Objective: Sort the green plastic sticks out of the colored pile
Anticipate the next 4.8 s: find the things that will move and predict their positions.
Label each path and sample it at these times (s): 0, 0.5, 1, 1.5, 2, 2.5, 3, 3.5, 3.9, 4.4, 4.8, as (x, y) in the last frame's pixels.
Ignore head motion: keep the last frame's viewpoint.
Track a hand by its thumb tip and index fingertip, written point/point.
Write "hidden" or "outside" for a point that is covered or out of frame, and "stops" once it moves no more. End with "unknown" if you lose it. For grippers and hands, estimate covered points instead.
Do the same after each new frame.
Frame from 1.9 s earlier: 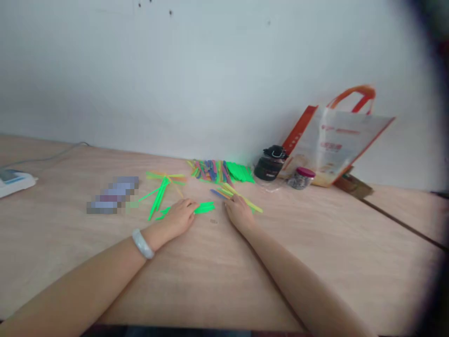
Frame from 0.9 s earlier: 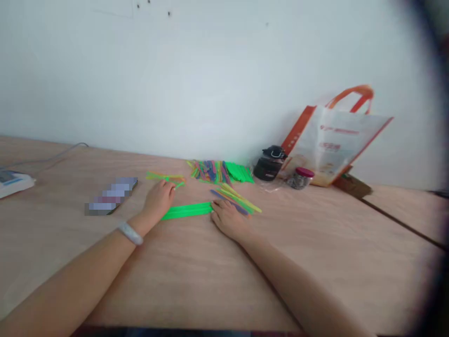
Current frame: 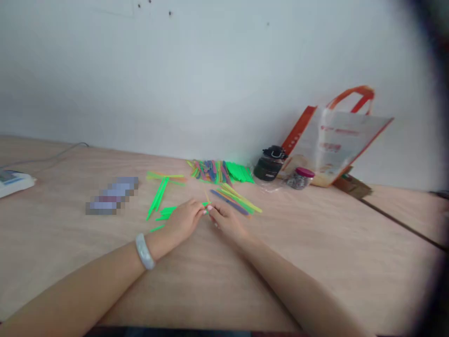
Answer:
orange plastic propeller blade: (210, 207) (230, 202) (231, 206) hidden hidden hidden (229, 206) (229, 206) hidden hidden hidden
green plastic stick: (155, 201) (155, 201) (155, 201) (155, 201) (157, 204) (179, 201) (179, 221) (181, 222) (185, 225) (187, 218) hidden
green plastic propeller blade: (166, 181) (166, 181) (166, 181) (166, 181) (167, 185) (203, 191) (208, 207) (210, 205) (223, 202) (229, 204) (229, 206)
left hand: (204, 211)/(203, 214) (204, 215)/(206, 219) (196, 215)/(202, 207) (198, 214)/(202, 205) (163, 192)/(163, 190) (187, 198)/(192, 194) (203, 215)/(203, 214) (205, 212)/(204, 215) (205, 221)/(211, 219) (199, 217)/(203, 209) (200, 216)/(203, 206)
right hand: (207, 206)/(207, 216) (227, 197)/(223, 196) (225, 204)/(220, 204) (219, 209)/(216, 212) (218, 214)/(214, 214) (224, 201)/(217, 200) (207, 209)/(208, 218) (207, 207)/(211, 218) (225, 203)/(219, 197) (227, 204)/(222, 204) (218, 211)/(214, 211)

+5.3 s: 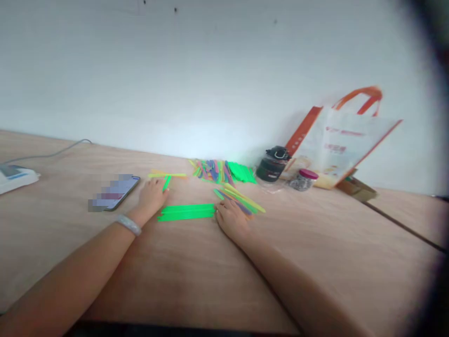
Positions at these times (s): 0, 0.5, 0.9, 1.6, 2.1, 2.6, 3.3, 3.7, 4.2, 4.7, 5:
green plastic stick: (164, 192) (164, 192) (177, 190) (182, 213) (183, 211) (185, 214) hidden hidden hidden hidden hidden
yellow plastic propeller blade: (168, 174) (169, 175) (195, 177) (207, 202) (226, 191) (228, 199) hidden hidden hidden hidden hidden
green plastic stick: hidden hidden hidden (162, 189) (162, 189) (162, 189) (162, 189) (162, 191) (195, 203) (183, 212) (181, 212)
orange plastic propeller blade: hidden hidden hidden (170, 172) (170, 172) (170, 172) (170, 172) (170, 174) (223, 196) (210, 201) (207, 202)
left hand: (167, 189)/(165, 184) (165, 188)/(164, 188) (178, 190)/(182, 187) (203, 210)/(203, 211) (202, 207)/(201, 211) (199, 215)/(203, 206) (169, 190)/(168, 186) (161, 187)/(163, 185) (195, 208)/(207, 201) (204, 211)/(204, 211) (204, 211)/(204, 212)
right hand: (218, 210)/(215, 210) (216, 214)/(213, 210) (224, 198)/(217, 199) (208, 206)/(205, 212) (223, 194)/(219, 201) (223, 204)/(220, 205) (220, 209)/(217, 211) (220, 209)/(217, 211) (229, 192)/(221, 201) (210, 204)/(206, 211) (208, 207)/(202, 209)

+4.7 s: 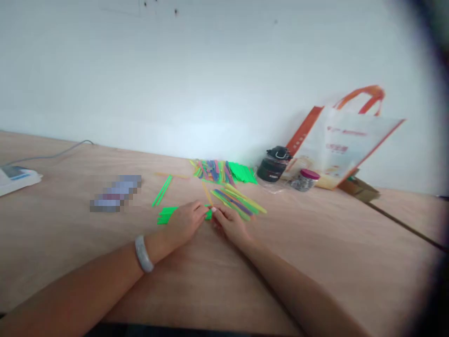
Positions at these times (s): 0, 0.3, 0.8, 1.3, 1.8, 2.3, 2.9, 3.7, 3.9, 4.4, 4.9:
orange plastic propeller blade: (212, 206) (210, 207) (218, 199) (228, 204) hidden hidden hidden hidden hidden hidden hidden
green plastic stick: (161, 191) (161, 191) (161, 191) (161, 191) (161, 191) (161, 191) (162, 196) (197, 206) (185, 214) (181, 220) (176, 219)
orange plastic propeller blade: (171, 175) (171, 175) (171, 175) (171, 175) (171, 175) (171, 175) (172, 179) (223, 207) (214, 210) (211, 212) (235, 204)
left hand: (206, 215)/(206, 215) (206, 215)/(206, 217) (206, 211)/(204, 215) (200, 219)/(205, 207) (200, 219)/(204, 208) (203, 221)/(204, 209) (164, 192)/(164, 191) (196, 207)/(200, 205) (202, 213)/(204, 212) (205, 216)/(205, 216) (202, 210)/(201, 214)
right hand: (212, 208)/(208, 216) (210, 211)/(204, 214) (221, 201)/(216, 207) (224, 208)/(221, 208) (220, 210)/(218, 213) (218, 213)/(215, 214) (219, 216)/(216, 215) unknown

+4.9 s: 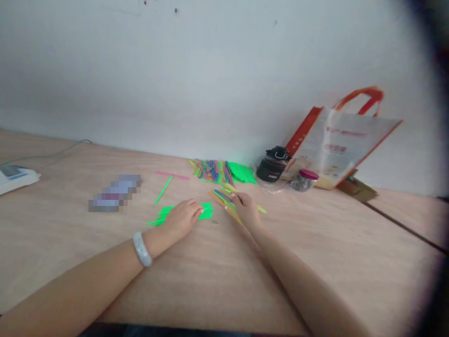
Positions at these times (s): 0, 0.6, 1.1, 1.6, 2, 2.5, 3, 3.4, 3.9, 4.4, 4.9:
green plastic stick: (164, 190) (164, 190) (165, 192) (181, 188) (187, 209) (180, 221) (181, 222) (185, 218) hidden hidden hidden
pink plastic propeller blade: (173, 175) (173, 175) (173, 175) (198, 174) (215, 205) (209, 210) (221, 205) (222, 208) stops
bunch of green plastic sticks: (185, 213) (185, 213) (184, 214) (184, 214) (184, 214) (184, 214) (184, 214) (185, 212) (188, 213) (195, 213) (197, 212)
left hand: (201, 209)/(201, 213) (200, 217)/(201, 205) (173, 194)/(173, 190) (175, 191)/(180, 188) (201, 210)/(204, 207) (207, 214)/(206, 215) (206, 219)/(209, 217) (200, 218)/(201, 205) (181, 198)/(178, 198) (190, 197)/(189, 198) (191, 192)/(190, 192)
right hand: (229, 194)/(225, 199) (224, 205)/(218, 201) (219, 212)/(217, 214) (227, 201)/(221, 201) (216, 204)/(215, 214) (208, 209)/(207, 217) (223, 201)/(220, 200) (222, 207)/(218, 206) (267, 193)/(259, 197) (256, 188)/(247, 193) (261, 186)/(251, 189)

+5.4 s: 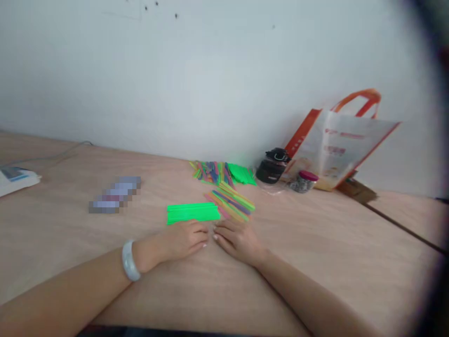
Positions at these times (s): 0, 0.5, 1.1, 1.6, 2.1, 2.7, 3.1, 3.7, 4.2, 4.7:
pink plastic propeller blade: (220, 208) (220, 208) (214, 210) (211, 207) (211, 207) (209, 209) (210, 200) (172, 186) (167, 181) (167, 181)
green plastic stick: hidden hidden (187, 220) (186, 216) (186, 216) (184, 219) (185, 215) (161, 199) (158, 196) (158, 196)
left hand: (206, 244)/(210, 242) (207, 225)/(204, 222) (204, 219)/(202, 220) (202, 217)/(210, 210) (200, 215)/(209, 209) (198, 214)/(207, 210) (199, 216)/(207, 207) (162, 196)/(166, 196) (180, 199)/(182, 194) (203, 224)/(203, 223)
right hand: (218, 237)/(213, 237) (218, 209)/(214, 205) (217, 209)/(217, 212) (216, 207)/(211, 207) (215, 210)/(208, 205) (212, 214)/(203, 209) (218, 205)/(212, 199) (223, 213)/(219, 210) (225, 211)/(223, 209) (224, 209)/(221, 208)

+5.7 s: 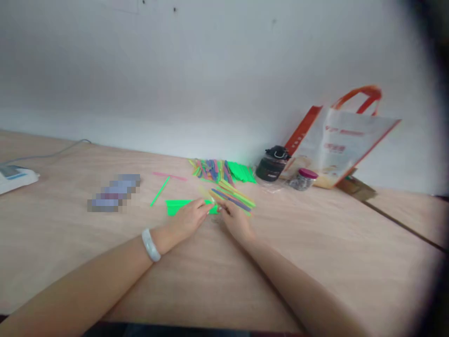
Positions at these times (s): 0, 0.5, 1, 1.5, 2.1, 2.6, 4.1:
green plastic stick: (191, 213) (190, 213) (188, 215) (188, 215) (158, 194) stops
yellow-orange plastic propeller blade: (216, 203) (214, 204) (213, 205) (213, 202) (168, 180) stops
orange plastic propeller blade: hidden hidden hidden hidden hidden (228, 205) (210, 204)
left hand: (208, 212)/(213, 209) (204, 210)/(211, 207) (203, 210)/(209, 209) (205, 211)/(210, 207) (165, 189)/(165, 187) (181, 195)/(184, 190) (203, 210)/(207, 209)
right hand: (222, 208)/(215, 204) (217, 209)/(209, 202) (215, 211)/(206, 203) (216, 208)/(208, 201) (220, 210)/(213, 204) (229, 207)/(225, 201) (214, 211)/(205, 204)

